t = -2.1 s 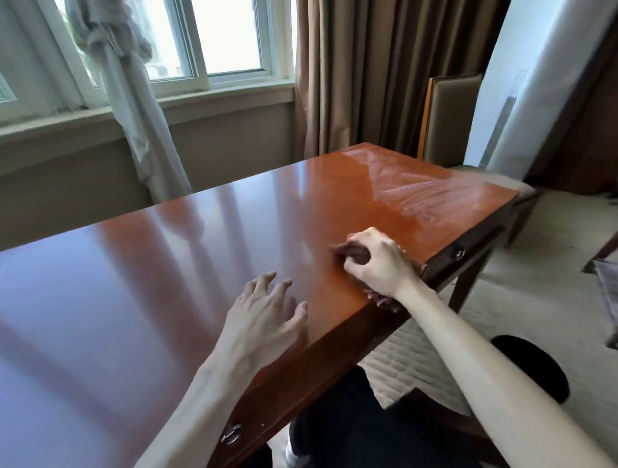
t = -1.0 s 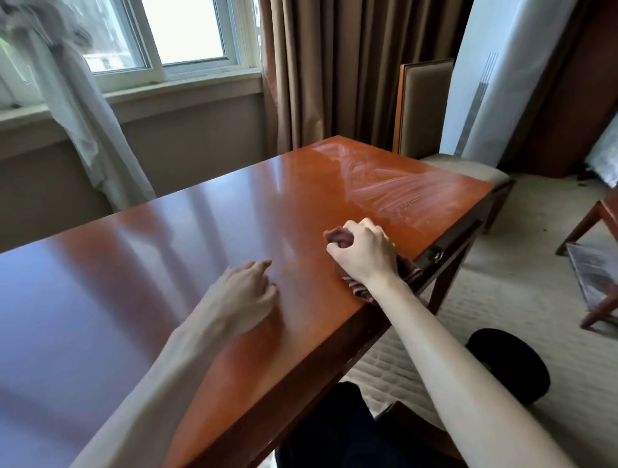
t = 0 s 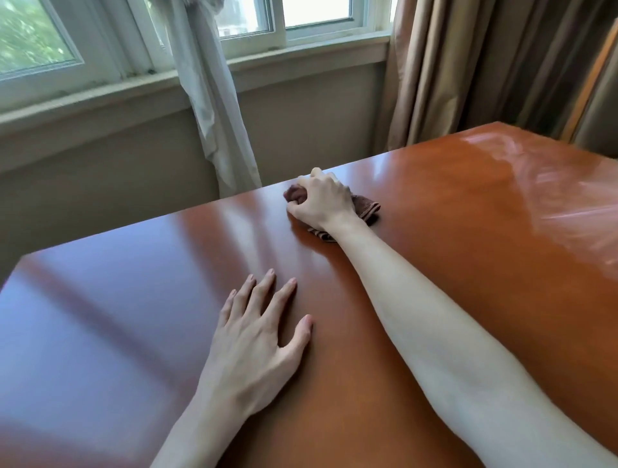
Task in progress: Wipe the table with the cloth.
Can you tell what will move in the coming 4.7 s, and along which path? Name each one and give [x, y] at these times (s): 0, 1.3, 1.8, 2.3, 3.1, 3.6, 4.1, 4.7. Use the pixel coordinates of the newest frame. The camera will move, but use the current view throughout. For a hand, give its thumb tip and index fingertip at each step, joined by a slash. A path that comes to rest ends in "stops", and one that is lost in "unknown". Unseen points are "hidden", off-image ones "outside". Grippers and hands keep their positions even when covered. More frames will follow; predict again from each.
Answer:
brown cloth: [298, 195] outside outside outside [582, 406] [564, 420] [536, 224] [520, 233]
left hand: [305, 316]/[293, 270] outside outside outside outside/[378, 441] [466, 403]/[448, 349] [476, 239]/[469, 216] [479, 246]/[466, 219]
right hand: [293, 205]/[300, 200] outside outside outside [550, 424]/[560, 404] [546, 439]/[541, 403] [516, 229]/[526, 226] [503, 235]/[511, 229]

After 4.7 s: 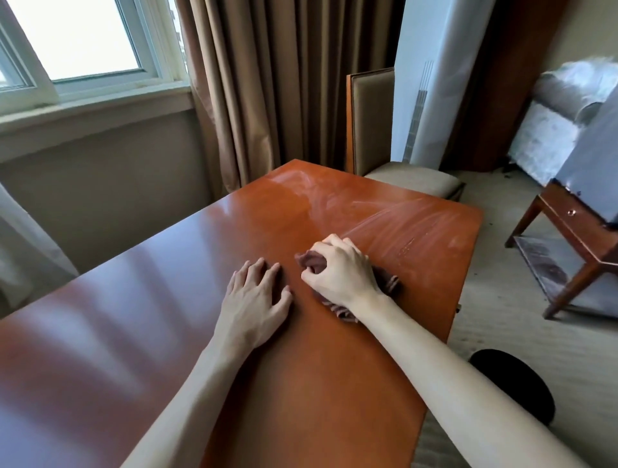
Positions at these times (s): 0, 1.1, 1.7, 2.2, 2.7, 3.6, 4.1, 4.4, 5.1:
brown cloth: [316, 262] [302, 220] [309, 258] [315, 303] [303, 227] [310, 254] [293, 204] [275, 168] [252, 188]
left hand: [288, 287]/[277, 262] [287, 286]/[277, 262] [289, 285]/[278, 260] [286, 286]/[277, 260] [287, 284]/[277, 259] [279, 270]/[272, 251] [246, 232]/[236, 217] stops
right hand: [304, 269]/[310, 261] [295, 226]/[305, 223] [298, 262]/[301, 253] [303, 313]/[300, 297] [295, 231]/[301, 224] [299, 260]/[298, 250] [285, 208]/[289, 203] [273, 173]/[279, 168] [247, 194]/[253, 191]

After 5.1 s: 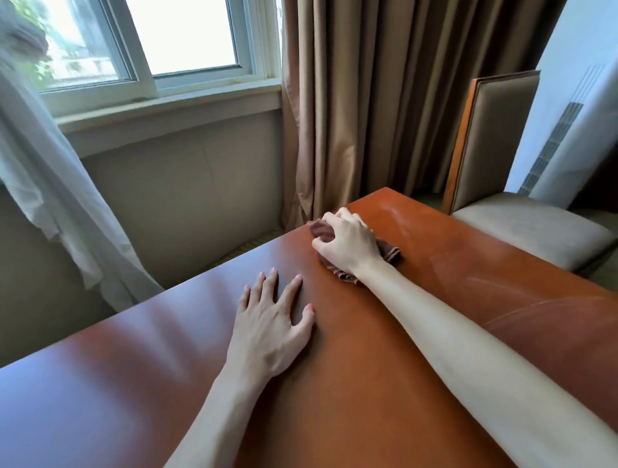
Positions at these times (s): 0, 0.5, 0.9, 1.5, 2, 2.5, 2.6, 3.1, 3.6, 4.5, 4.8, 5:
brown cloth: [325, 232] [368, 349] [357, 219] [361, 339] [362, 221] [351, 293] [359, 349] [380, 251] [367, 241] [377, 206] [375, 212] [378, 272]
right hand: [318, 240]/[326, 235] [355, 358]/[355, 336] [348, 223]/[359, 216] [348, 347]/[352, 326] [353, 225]/[364, 217] [338, 302]/[349, 291] [344, 359]/[352, 340] [366, 256]/[376, 254] [357, 246]/[368, 239] [369, 210]/[379, 205] [368, 216]/[378, 211] [367, 277]/[376, 270]

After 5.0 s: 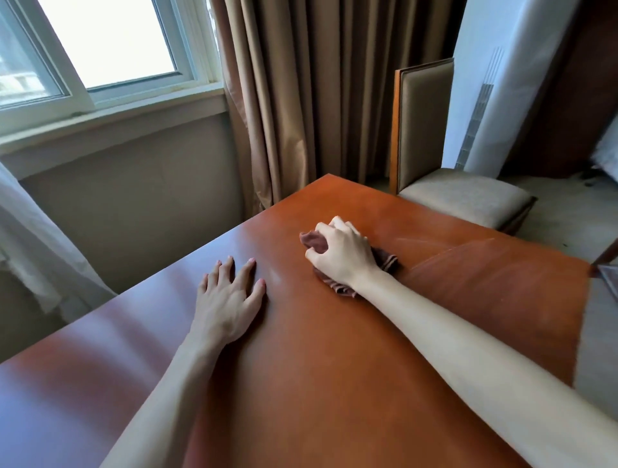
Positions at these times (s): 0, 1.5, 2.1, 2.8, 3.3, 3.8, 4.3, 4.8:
brown cloth: [318, 243] [328, 342] [311, 170] [326, 327] [313, 179] [318, 173] [313, 171] [299, 183]
left hand: [259, 282]/[251, 259] [265, 272]/[254, 270] [280, 256]/[272, 236] [282, 260]/[273, 242] [280, 256]/[272, 236] stops
right hand: [309, 248]/[317, 242] [315, 352]/[315, 333] [307, 177]/[316, 174] [315, 343]/[308, 304] [307, 187]/[309, 181] [313, 181]/[315, 175] [311, 177]/[313, 171] [297, 190]/[298, 184]

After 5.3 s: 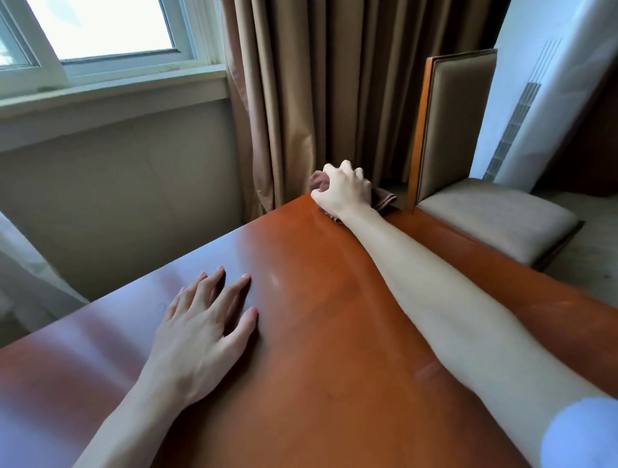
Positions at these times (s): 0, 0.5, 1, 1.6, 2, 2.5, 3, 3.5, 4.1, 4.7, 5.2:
brown cloth: [322, 182] [335, 182] [321, 203] [297, 238] [377, 199] [308, 176] [278, 301] [339, 260] [354, 221] [356, 309] [366, 194]
right hand: [317, 191]/[325, 185] [325, 193]/[330, 186] [313, 213]/[311, 200] [290, 252]/[284, 233] [367, 208]/[382, 196] [304, 187]/[311, 179] [269, 315]/[274, 293] [326, 272]/[328, 250] [343, 228]/[358, 217] [345, 325]/[358, 309] [358, 201]/[378, 187]

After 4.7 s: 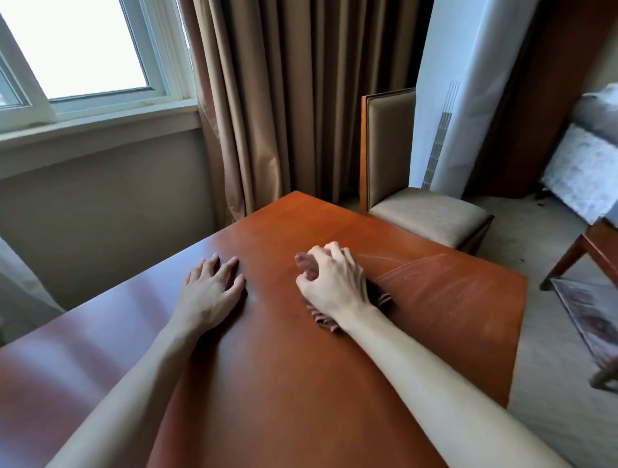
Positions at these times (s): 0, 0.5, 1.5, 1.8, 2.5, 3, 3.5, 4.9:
brown cloth: [310, 265] [317, 198] [324, 210] [325, 207] [329, 275] [333, 200] [328, 330] [313, 318]
left hand: [242, 275]/[236, 258] [237, 272]/[233, 256] [236, 274]/[234, 258] [235, 272]/[233, 257] [238, 276]/[234, 261] [237, 274]/[235, 258] [239, 278]/[235, 263] [282, 271]/[272, 252]
right hand: [303, 275]/[311, 267] [311, 202]/[326, 192] [315, 212]/[325, 205] [317, 210]/[321, 207] [311, 279]/[324, 265] [326, 203]/[338, 201] [312, 337]/[324, 319] [301, 327]/[304, 304]

